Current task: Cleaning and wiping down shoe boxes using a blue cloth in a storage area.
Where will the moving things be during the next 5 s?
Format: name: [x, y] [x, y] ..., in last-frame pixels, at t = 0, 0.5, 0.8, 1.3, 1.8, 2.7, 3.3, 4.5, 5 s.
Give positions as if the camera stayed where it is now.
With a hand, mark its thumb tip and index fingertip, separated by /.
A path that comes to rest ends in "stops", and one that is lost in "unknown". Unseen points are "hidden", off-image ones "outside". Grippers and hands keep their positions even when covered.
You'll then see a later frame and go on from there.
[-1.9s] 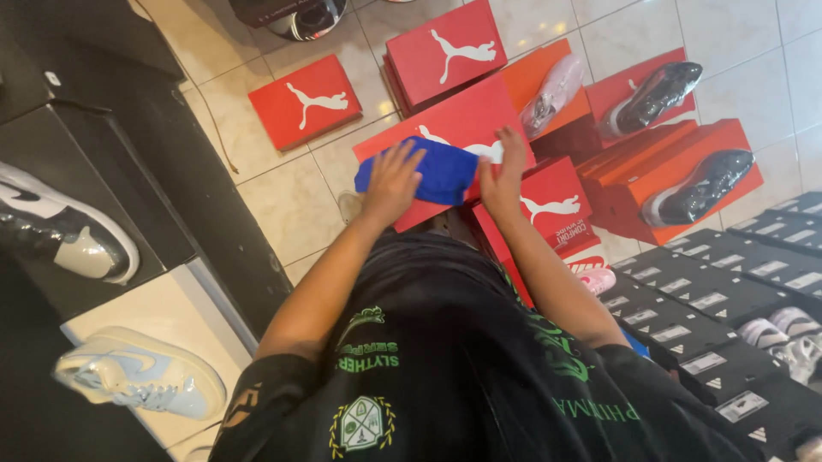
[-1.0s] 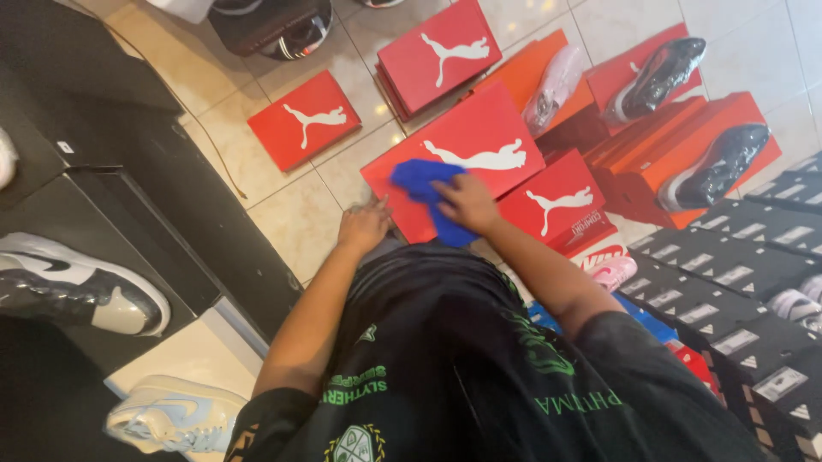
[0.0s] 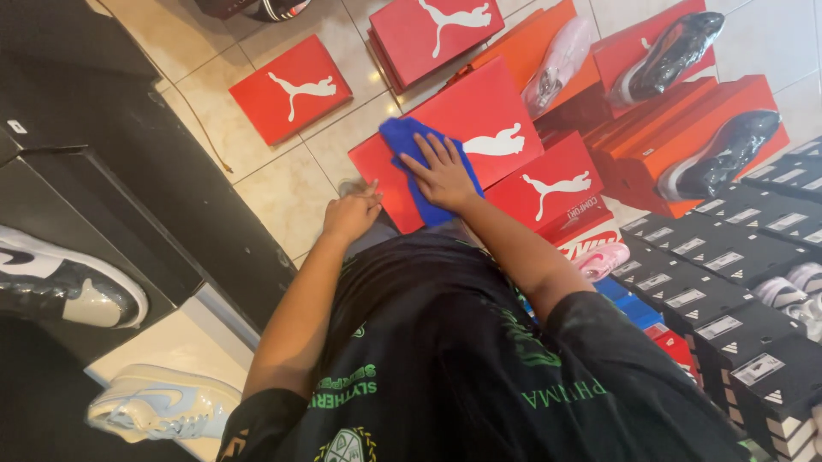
blue cloth: [430, 167] [435, 143] [496, 123] [457, 162] [411, 194] [480, 140] [492, 130] [541, 144] [503, 163]
left hand: [380, 208]/[381, 203] [377, 209]/[378, 202] [374, 213]/[383, 203] [372, 215]/[381, 206] [375, 217]/[384, 209] [355, 210]/[359, 202] [353, 201]/[356, 195] [361, 192]/[364, 190] [362, 194]/[365, 191]
right hand: [420, 171]/[410, 146] [420, 148]/[412, 116] [470, 132]/[470, 98] [443, 167]/[431, 140] [403, 206]/[386, 183] [458, 146]/[464, 115] [468, 134]/[480, 101] [517, 140]/[536, 113] [491, 165]/[500, 136]

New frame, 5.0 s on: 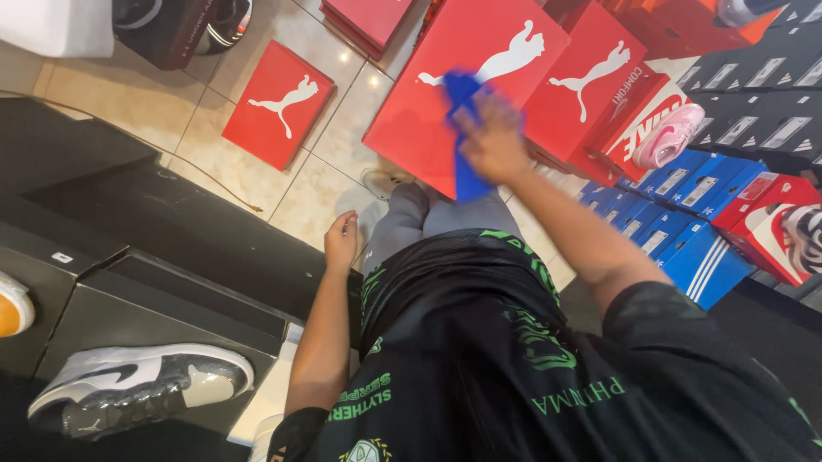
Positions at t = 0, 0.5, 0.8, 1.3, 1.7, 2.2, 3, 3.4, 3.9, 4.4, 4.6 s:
blue cloth: [470, 135] [402, 162] [479, 70] [456, 105] [429, 136] [435, 61] [471, 90] [440, 66] [379, 158] [360, 173] [379, 167]
left hand: [352, 219]/[355, 213] [353, 220]/[356, 214] [351, 207]/[348, 198] [351, 174]/[318, 176] [349, 173]/[320, 174] [346, 175]/[318, 177] [356, 175]/[329, 176] [365, 177]/[338, 175] [375, 182]/[333, 194] [372, 190]/[330, 197] [367, 187]/[328, 197]
right hand: [459, 142]/[455, 108] [391, 173]/[373, 145] [449, 85]/[448, 41] [434, 124]/[423, 89] [419, 146]/[398, 121] [407, 28]/[413, 11] [444, 54]/[466, 29] [389, 62]/[411, 43] [330, 166]/[342, 150] [327, 185]/[348, 178] [335, 166]/[350, 163]

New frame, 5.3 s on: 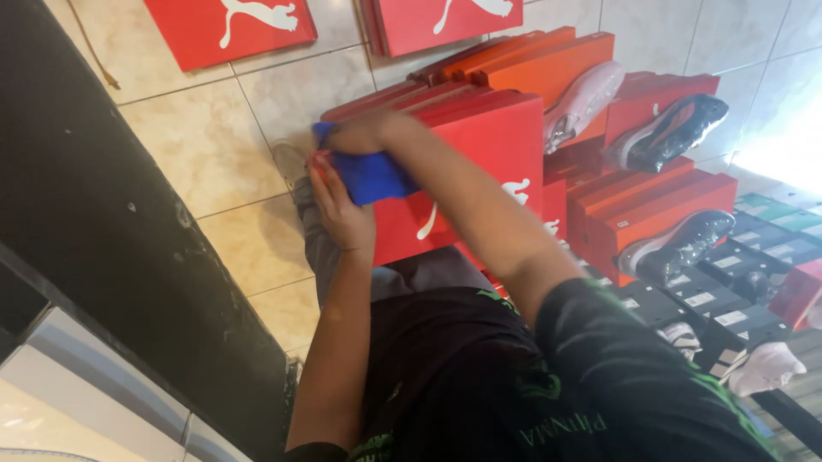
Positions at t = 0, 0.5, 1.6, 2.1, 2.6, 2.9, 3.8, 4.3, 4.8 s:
blue cloth: [366, 167] [402, 151] [457, 134] [353, 160] [445, 141] [360, 164] [515, 162] [488, 178] [456, 174]
left hand: [352, 179]/[320, 157] [361, 174]/[318, 160] [358, 174]/[309, 162] [340, 175]/[304, 159] [360, 175]/[314, 160] [345, 181]/[312, 159] [371, 166]/[339, 137] [382, 164]/[365, 134] [390, 164]/[372, 135]
right hand: [320, 151]/[333, 146] [361, 124]/[370, 133] [417, 122]/[426, 114] [309, 154]/[319, 146] [409, 115]/[424, 115] [316, 150]/[318, 138] [480, 164]/[505, 131] [459, 183]/[482, 148] [430, 183]/[450, 143]

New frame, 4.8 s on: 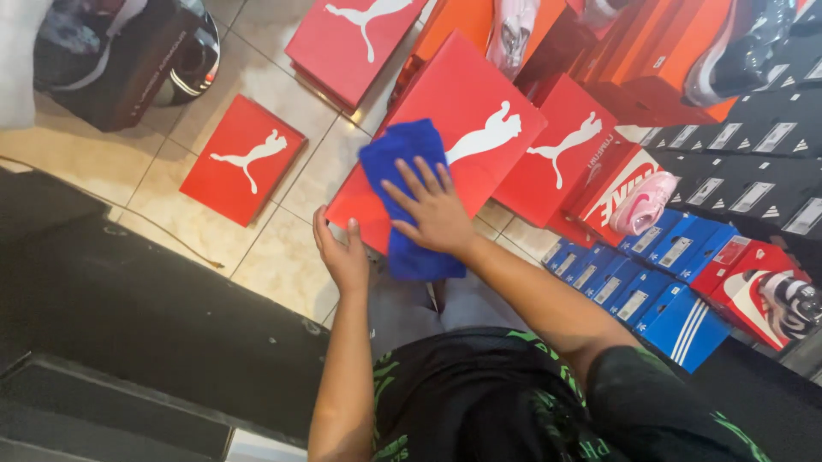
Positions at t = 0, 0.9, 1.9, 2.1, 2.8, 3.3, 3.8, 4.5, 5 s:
blue cloth: [411, 196] [460, 103] [532, 165] [475, 243] [433, 274] [488, 195] [471, 216] [407, 221] [403, 242]
left hand: [350, 222]/[324, 208] [357, 219]/[335, 193] [398, 152]/[382, 148] [399, 150]/[382, 143] [396, 145]/[380, 144] [392, 142]/[371, 140] [387, 143]/[366, 139] [443, 226]/[427, 184] [386, 234]/[335, 236]
right hand: [393, 216]/[386, 175] [423, 115]/[439, 64] [535, 159]/[513, 145] [479, 223]/[479, 207] [449, 246]/[439, 233] [504, 170]/[471, 160] [499, 192]/[476, 181] [450, 149]/[451, 121] [423, 156]/[449, 101]

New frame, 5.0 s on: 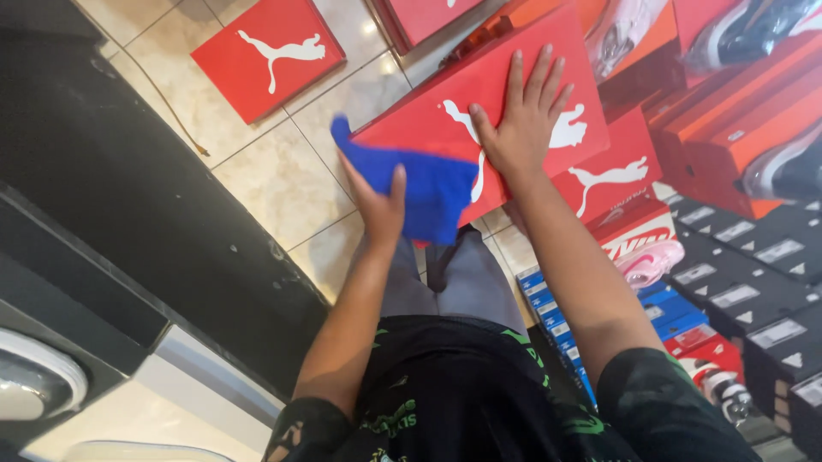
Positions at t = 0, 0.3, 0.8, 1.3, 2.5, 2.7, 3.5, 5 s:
blue cloth: [414, 186] [418, 198] [425, 238] [437, 148] [459, 136] [545, 89] [500, 90] [568, 102]
left hand: [400, 172]/[346, 156] [376, 182]/[375, 172] [392, 230]/[380, 217] [452, 164]/[416, 119] [398, 164]/[363, 139] [389, 162]/[373, 140] [394, 149]/[377, 134] [443, 118]/[433, 95]
right hand: [469, 101]/[517, 49] [470, 101]/[520, 52] [461, 113]/[509, 60] [512, 115]/[534, 73] [417, 115]/[436, 109] [506, 42]/[528, 54] [465, 119]/[472, 72] [576, 49]/[589, 65]

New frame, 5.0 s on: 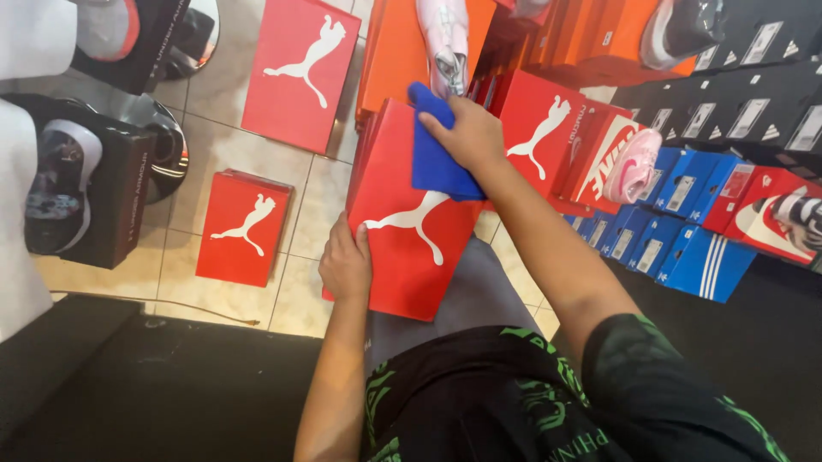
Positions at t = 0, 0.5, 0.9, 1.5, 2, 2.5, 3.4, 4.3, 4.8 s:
blue cloth: [443, 151] [431, 197] [395, 213] [379, 200] [430, 177] [396, 247] [413, 291] [478, 201] [453, 191]
left hand: [364, 227]/[346, 215] [361, 223]/[346, 210] [334, 235]/[343, 206] [323, 261]/[326, 214] [311, 270]/[298, 223] [433, 275]/[420, 241] [385, 268]/[381, 266] [509, 216]/[510, 180] [487, 203]/[479, 168]
right hand: [415, 119]/[439, 112] [399, 221]/[407, 177] [373, 239]/[373, 200] [354, 230]/[349, 186] [388, 198]/[402, 154] [427, 231]/[425, 195] [496, 208]/[496, 166] [517, 242]/[493, 227] [525, 245]/[520, 218]

